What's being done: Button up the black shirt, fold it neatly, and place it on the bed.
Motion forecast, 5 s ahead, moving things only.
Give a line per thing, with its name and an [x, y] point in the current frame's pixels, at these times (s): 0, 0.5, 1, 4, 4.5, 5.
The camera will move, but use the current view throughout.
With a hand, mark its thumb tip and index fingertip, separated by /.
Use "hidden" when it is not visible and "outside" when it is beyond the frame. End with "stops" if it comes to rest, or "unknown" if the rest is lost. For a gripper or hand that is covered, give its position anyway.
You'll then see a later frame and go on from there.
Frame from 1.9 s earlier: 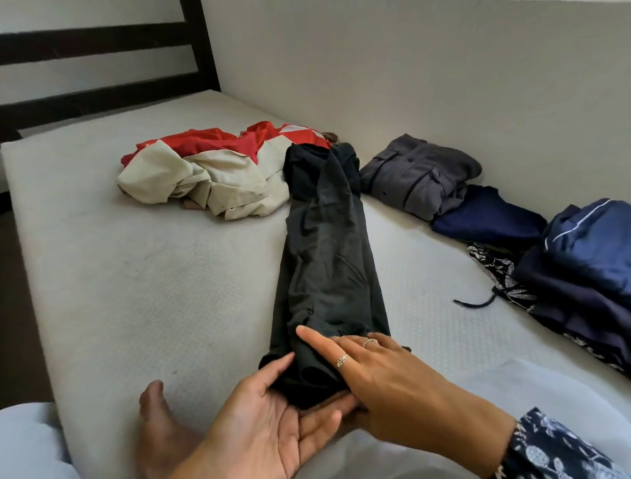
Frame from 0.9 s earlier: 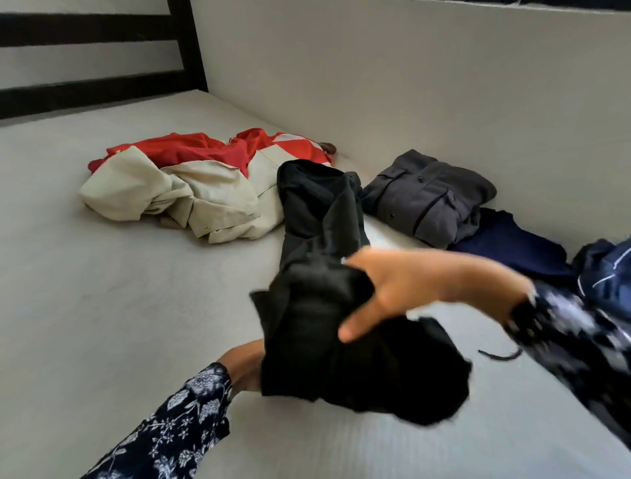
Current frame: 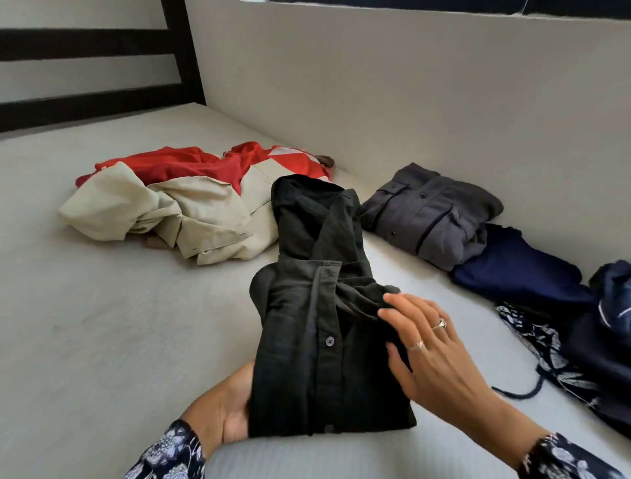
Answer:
black button-up shirt: [327, 316] [331, 314] [332, 315] [321, 298] [380, 311] [487, 446]
right hand: [389, 344]/[381, 309] [393, 260]/[385, 261] [369, 239]/[371, 222] [307, 398]/[312, 319] [398, 310]/[392, 308] [570, 431]/[518, 427]

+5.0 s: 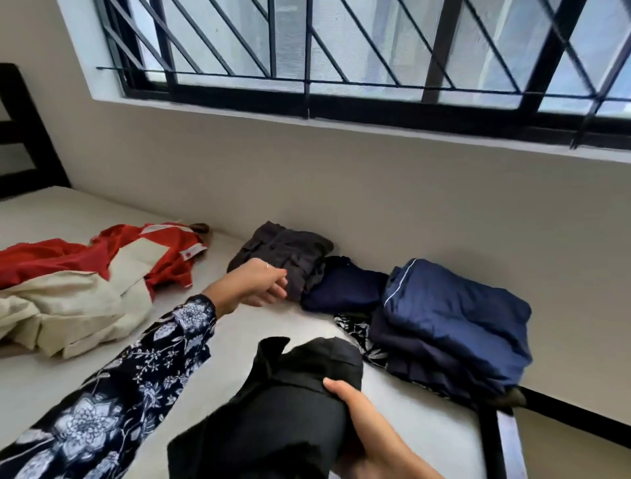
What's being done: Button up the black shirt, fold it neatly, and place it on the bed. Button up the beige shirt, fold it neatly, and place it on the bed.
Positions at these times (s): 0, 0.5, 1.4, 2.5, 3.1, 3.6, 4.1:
black button-up shirt: [276, 415] [294, 192] [282, 232] stops
beige button-up shirt: [69, 306] [69, 306] [69, 306] [69, 306] [48, 250] [70, 236] [74, 146]
left hand: [286, 269]/[288, 287] [188, 274]/[191, 277] [216, 294]/[221, 299] outside outside [77, 245]/[35, 223] [10, 108]/outside
right hand: [312, 386]/[297, 396] [319, 188]/[306, 190] [262, 262]/[256, 264] [107, 337]/[70, 310] [70, 157]/[56, 153] outside outside

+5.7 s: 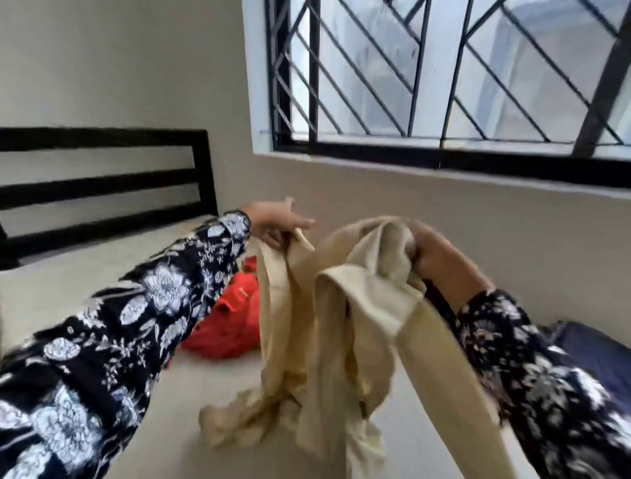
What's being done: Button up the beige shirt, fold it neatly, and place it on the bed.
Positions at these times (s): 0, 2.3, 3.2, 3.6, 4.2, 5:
beige button-up shirt: [340, 331] [394, 201] [473, 58] [352, 158] [312, 389] [319, 395]
left hand: [314, 224]/[296, 209] [322, 8]/[343, 11] unknown
right hand: [394, 233]/[381, 237] [468, 8]/[481, 11] unknown

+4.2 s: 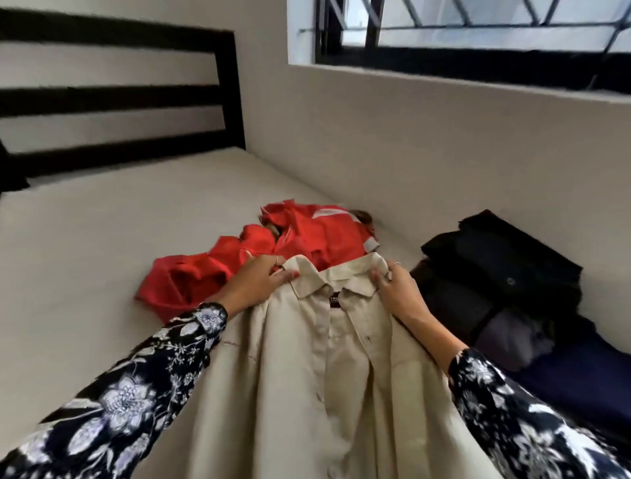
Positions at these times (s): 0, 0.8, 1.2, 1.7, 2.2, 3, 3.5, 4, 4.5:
beige button-up shirt: [330, 385] [339, 391] [338, 392] [362, 404] outside outside outside outside outside
left hand: [295, 272]/[277, 281] [326, 320]/[327, 311] [326, 319]/[318, 317] [367, 339]/[368, 340] [410, 354]/[413, 349] [411, 370]/[420, 366] [430, 363]/[434, 359] [425, 359]/[432, 352] [424, 359]/[431, 358]
right hand: [372, 272]/[373, 275] [338, 340]/[351, 334] [352, 371]/[352, 356] [382, 328]/[376, 334] [419, 360]/[420, 369] [429, 370]/[437, 376] [433, 371]/[447, 383] [435, 364]/[426, 361] [431, 364]/[427, 367]

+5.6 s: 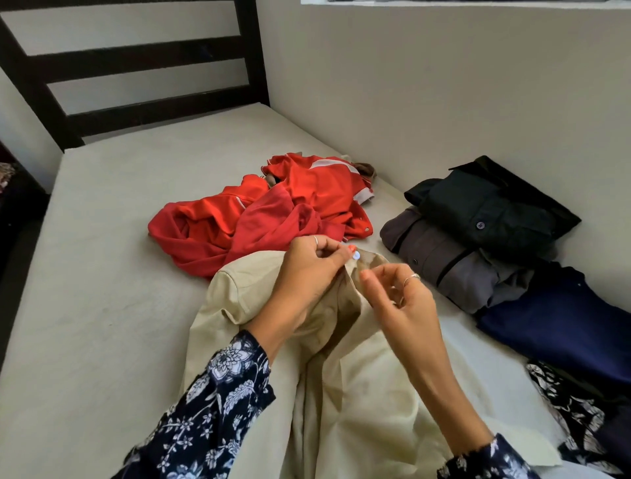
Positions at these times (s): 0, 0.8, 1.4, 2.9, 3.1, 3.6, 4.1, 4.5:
beige button-up shirt: [325, 375] [337, 358] [339, 351] [345, 372] [344, 376] [342, 372] [344, 387] [320, 424]
left hand: [353, 247]/[356, 254] [339, 301]/[335, 287] [344, 293]/[349, 291] [338, 296]/[344, 293] [340, 299]/[349, 292] [338, 289]/[342, 280] [364, 282]/[370, 282] [343, 292]/[347, 296]
right hand: [362, 274]/[365, 278] [369, 301]/[365, 295] [375, 301]/[360, 296] [348, 300]/[349, 301] [345, 302]/[346, 302] [362, 286]/[345, 298] [355, 286]/[351, 289] [341, 300]/[344, 301]

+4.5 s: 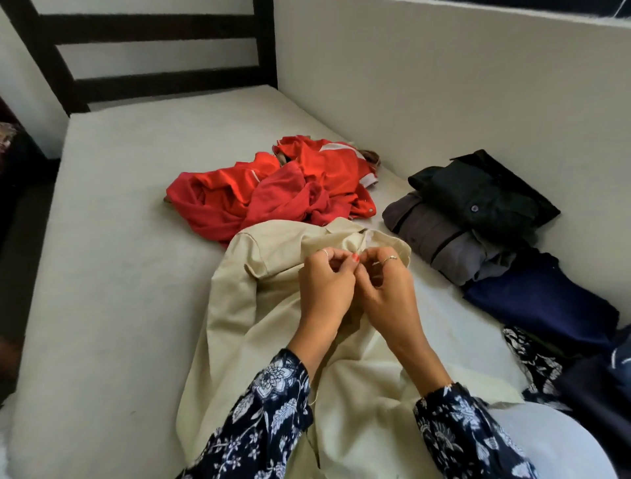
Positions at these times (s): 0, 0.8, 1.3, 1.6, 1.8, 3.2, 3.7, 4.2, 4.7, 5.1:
beige button-up shirt: [330, 360] [325, 381] [317, 315] [323, 316] [338, 320] [327, 328] [329, 324] [321, 314] [331, 321] [331, 319]
left hand: [354, 254]/[359, 257] [343, 246]/[347, 242] [346, 192]/[352, 188] [356, 229]/[360, 222] [344, 270]/[346, 259] [348, 270]/[345, 279] [346, 264]/[348, 267] [324, 256]/[325, 253] [341, 272]/[349, 269] [343, 264]/[349, 257]
right hand: [353, 260]/[355, 262] [368, 288]/[369, 278] [339, 258]/[356, 253] [357, 268]/[360, 273] [351, 267]/[349, 265] [345, 270]/[344, 274] [349, 273]/[347, 276] [342, 280]/[352, 286] [344, 270]/[348, 279] [355, 262]/[344, 275]

